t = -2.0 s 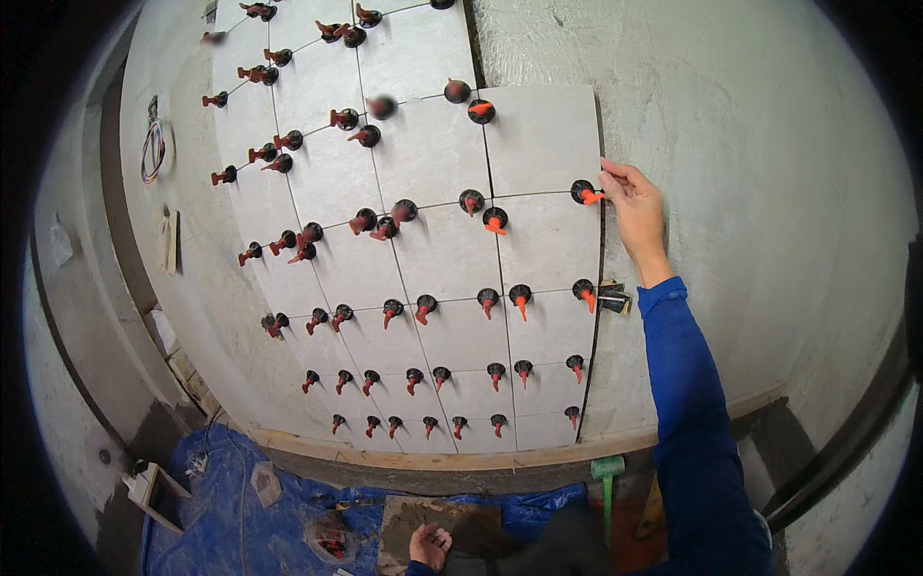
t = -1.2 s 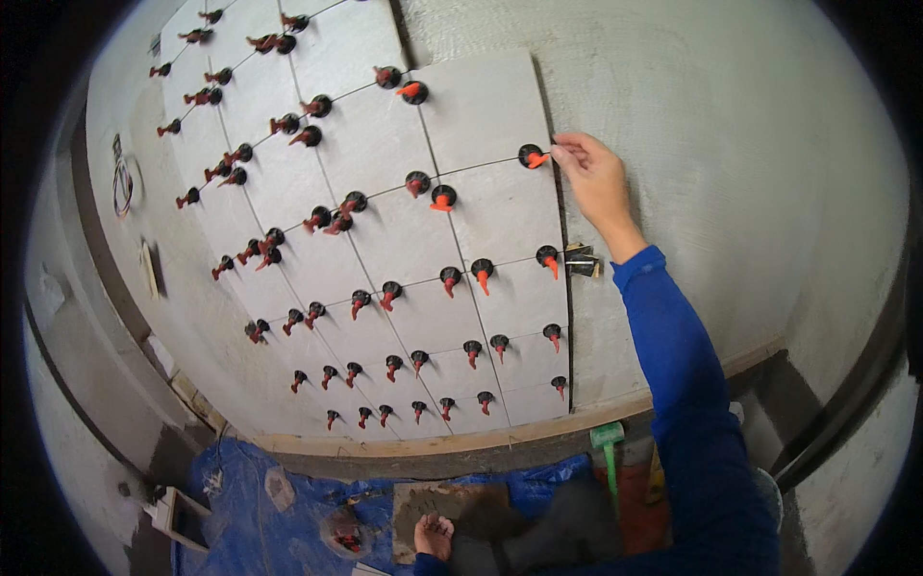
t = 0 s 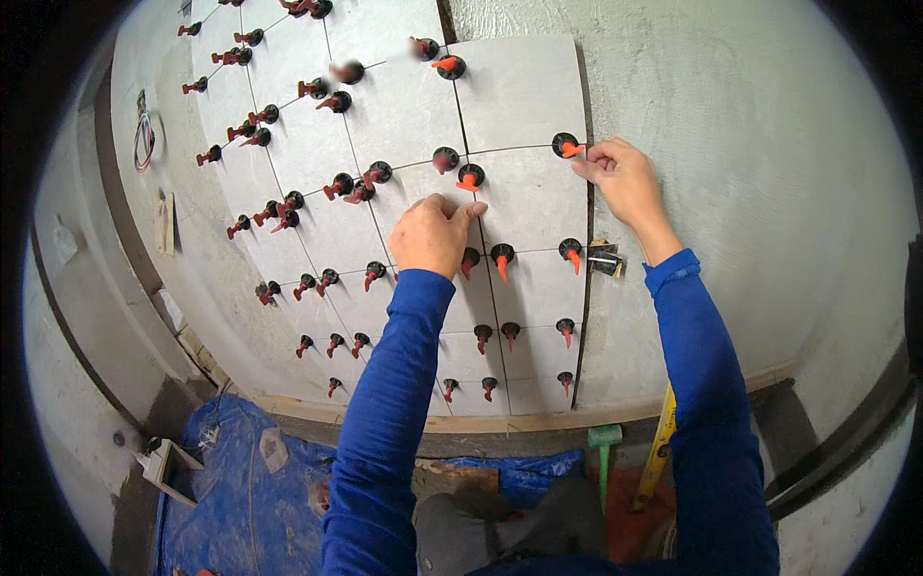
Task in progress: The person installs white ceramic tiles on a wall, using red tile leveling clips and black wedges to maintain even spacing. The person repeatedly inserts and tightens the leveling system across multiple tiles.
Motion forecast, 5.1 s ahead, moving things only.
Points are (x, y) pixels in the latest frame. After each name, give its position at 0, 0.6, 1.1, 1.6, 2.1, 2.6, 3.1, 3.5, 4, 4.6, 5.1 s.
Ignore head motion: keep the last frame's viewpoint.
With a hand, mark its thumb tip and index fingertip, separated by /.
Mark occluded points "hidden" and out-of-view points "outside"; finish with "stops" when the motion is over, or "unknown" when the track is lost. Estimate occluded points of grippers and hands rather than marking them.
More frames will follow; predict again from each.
left hand: (481, 209)/(446, 222) (479, 203)/(450, 203) (474, 195)/(466, 163) (464, 193)/(468, 162) (470, 192)/(476, 163) (467, 186)/(474, 162) (467, 185)/(475, 161) (481, 192)/(475, 166) (468, 199)/(465, 170) (471, 205)/(454, 200) (473, 171)/(488, 193)
right hand: (574, 167)/(591, 167) (573, 172)/(589, 168) (570, 172)/(587, 168) (572, 172)/(589, 169) (477, 202)/(495, 188) (483, 188)/(484, 180) (480, 189)/(483, 182) (487, 188)/(485, 174) (481, 197)/(487, 179) (475, 184)/(480, 164) (492, 180)/(486, 166)

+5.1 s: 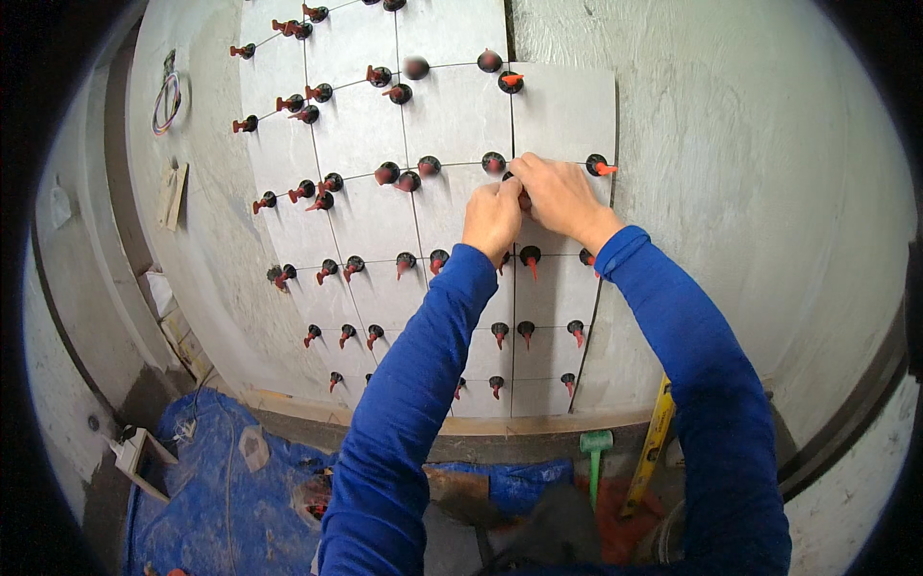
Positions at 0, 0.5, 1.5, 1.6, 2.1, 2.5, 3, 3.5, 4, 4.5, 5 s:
left hand: (511, 178)/(518, 201) (508, 180)/(511, 200) (511, 207)/(490, 196) (512, 211)/(488, 202) (515, 206)/(488, 201) (516, 206)/(489, 201) (511, 207)/(487, 199) (507, 205)/(488, 199) (504, 207)/(493, 207) stops
right hand: (525, 188)/(521, 175) (522, 185)/(511, 174) (596, 182)/(605, 182) (594, 186)/(604, 184) (598, 183)/(608, 180) (598, 182)/(609, 179) (589, 182)/(603, 180) (592, 183)/(603, 183) stops

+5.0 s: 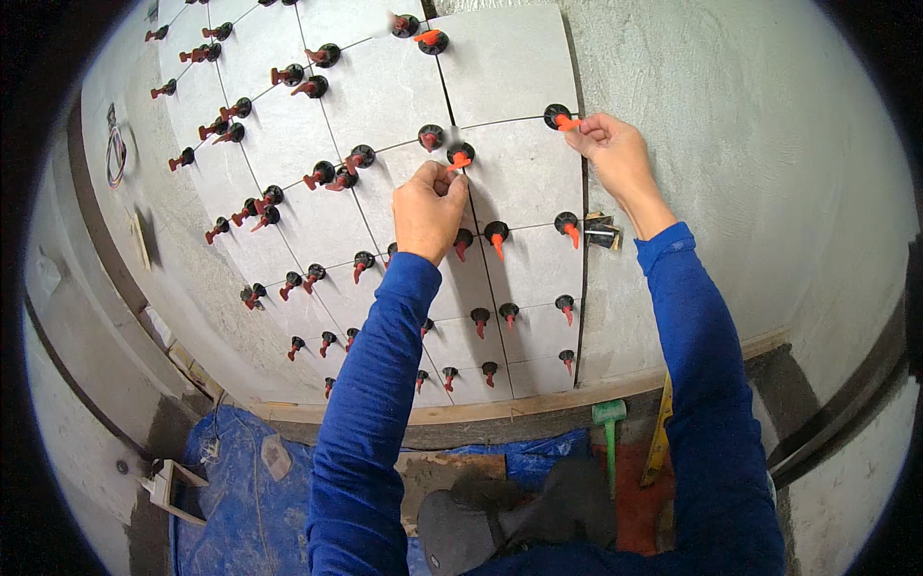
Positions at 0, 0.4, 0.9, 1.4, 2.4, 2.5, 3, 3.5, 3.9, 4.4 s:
right hand: (566, 135)/(576, 134) (569, 136)/(580, 135) (570, 138)/(585, 116) (570, 138)/(579, 114) (563, 140)/(573, 116) (563, 141)/(575, 116) (571, 138)/(584, 119) stops

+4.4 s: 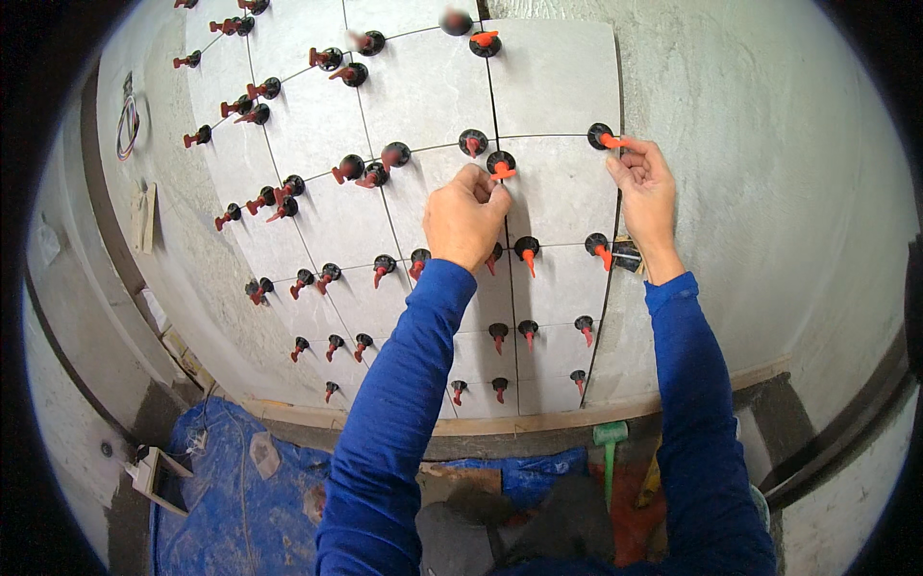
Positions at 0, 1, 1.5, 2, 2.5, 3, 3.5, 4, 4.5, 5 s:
left hand: (498, 192)/(489, 195) (489, 191)/(478, 193) (494, 190)/(483, 193) (492, 189)/(478, 195) (476, 185)/(469, 192) (474, 185)/(466, 191) (490, 189)/(483, 196) stops
right hand: (608, 161)/(617, 142) (592, 164)/(611, 137) (594, 163)/(608, 140) (593, 165)/(607, 138) (654, 210)/(679, 180) (733, 448)/(740, 443) (698, 525)/(704, 524) (689, 532)/(693, 533) (703, 531)/(703, 533) (707, 543)/(717, 540)

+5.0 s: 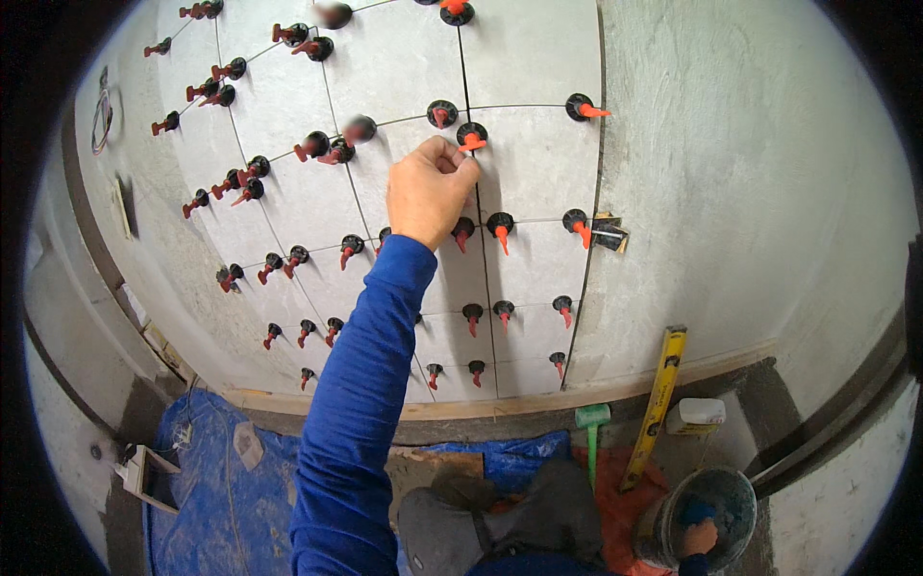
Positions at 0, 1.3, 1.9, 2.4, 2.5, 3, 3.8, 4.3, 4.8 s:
left hand: (468, 165)/(462, 173) (461, 166)/(454, 172) (460, 166)/(453, 171) (520, 178)/(523, 199) (550, 149)/(569, 172) (564, 107)/(577, 120) (561, 116)/(579, 125) (559, 113)/(578, 129) (568, 97)/(587, 111)
right hand: (694, 528)/(704, 525) (697, 211)/(706, 193) (599, 129)/(607, 105) (587, 120)/(602, 119) (592, 125)/(600, 118) (596, 130)/(597, 119) (595, 123)/(600, 120) stops

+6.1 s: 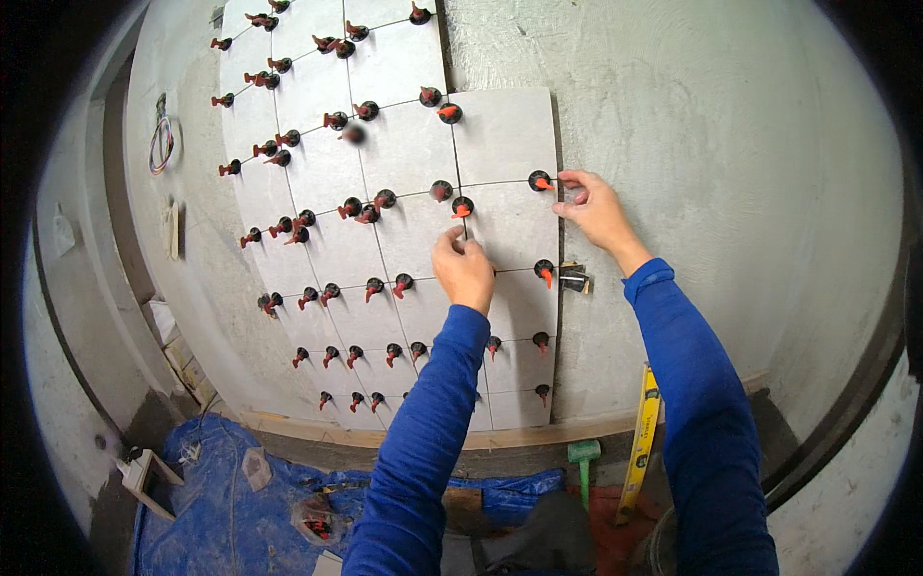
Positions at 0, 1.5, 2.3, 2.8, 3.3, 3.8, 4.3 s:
left hand: (470, 243)/(463, 234) (458, 243)/(458, 227) (538, 195)/(524, 183) (535, 194)/(529, 178) (538, 197)/(534, 174) (534, 192)/(548, 170) (548, 199)/(540, 179)
right hand: (555, 208)/(560, 176) (546, 201)/(554, 176) (549, 196)/(555, 180) (536, 173)/(546, 186) (541, 196)/(559, 183) (553, 189)/(554, 185) (561, 189)/(553, 169)

